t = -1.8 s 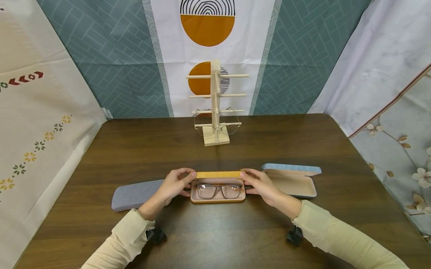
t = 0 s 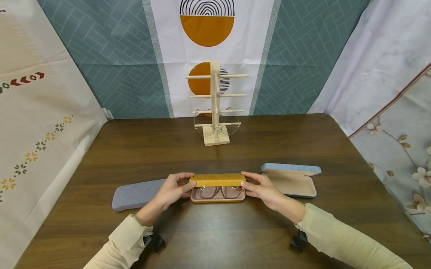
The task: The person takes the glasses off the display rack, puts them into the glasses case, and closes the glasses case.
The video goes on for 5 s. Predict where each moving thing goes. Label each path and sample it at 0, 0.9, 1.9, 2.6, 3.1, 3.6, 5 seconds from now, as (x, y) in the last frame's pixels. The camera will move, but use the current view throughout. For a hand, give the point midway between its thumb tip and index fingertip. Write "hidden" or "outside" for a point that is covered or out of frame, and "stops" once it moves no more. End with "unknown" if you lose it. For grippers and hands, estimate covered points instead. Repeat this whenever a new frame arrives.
left hand: (193, 180) (193, 182) (193, 187) (192, 185) (190, 167) (191, 153) (191, 123)
right hand: (240, 179) (240, 181) (240, 185) (242, 180) (243, 164) (243, 151) (237, 123)

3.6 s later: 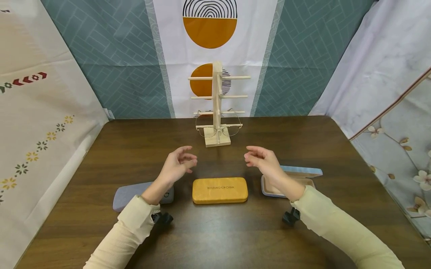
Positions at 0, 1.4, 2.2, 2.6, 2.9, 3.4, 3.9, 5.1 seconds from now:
gold wire-frame glasses: (219, 130) (219, 130) (219, 130) (219, 130) (219, 131) (219, 135) (220, 142) (223, 158)
left hand: (193, 154) (193, 124) (196, 124) (196, 124) (196, 125) (195, 128) (195, 132) (196, 146)
right hand: (244, 152) (239, 124) (238, 123) (238, 123) (239, 124) (240, 128) (243, 131) (247, 146)

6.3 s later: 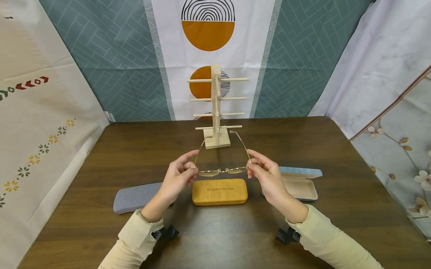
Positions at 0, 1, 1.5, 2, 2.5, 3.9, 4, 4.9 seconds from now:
left hand: (196, 160) (200, 166) (201, 168) (202, 170) (202, 172) stops
right hand: (247, 157) (246, 160) (246, 160) (245, 161) (244, 162) (245, 165) (244, 166) (242, 167)

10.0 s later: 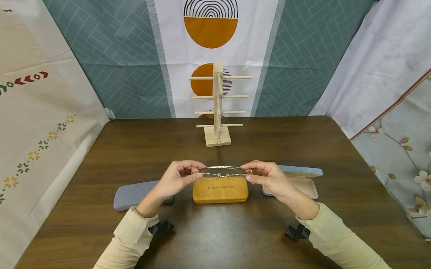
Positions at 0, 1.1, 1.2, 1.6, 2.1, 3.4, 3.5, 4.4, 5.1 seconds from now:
gold wire-frame glasses: (224, 174) (237, 176) (239, 175) (248, 175) (260, 176) (282, 180) (284, 181) (290, 185) (290, 185)
left hand: (201, 173) (213, 175) (216, 175) (225, 175) (237, 176) (259, 178) (261, 179) (269, 182) (267, 183)
right hand: (241, 174) (257, 173) (259, 173) (268, 171) (279, 173) (301, 178) (302, 179) (308, 185) (311, 185)

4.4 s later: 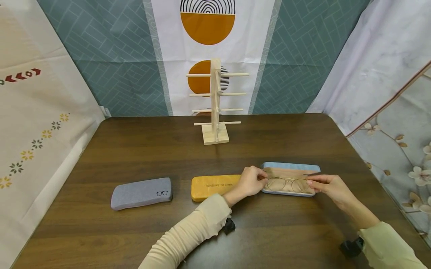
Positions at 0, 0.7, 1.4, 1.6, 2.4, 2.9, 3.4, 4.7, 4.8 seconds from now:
left hand: (267, 179) (265, 180) (266, 179) (266, 177) (267, 162) (269, 166) (270, 171) (266, 179) (266, 179)
right hand: (306, 182) (308, 182) (309, 182) (310, 182) (317, 167) (316, 169) (313, 174) (314, 183) (314, 182)

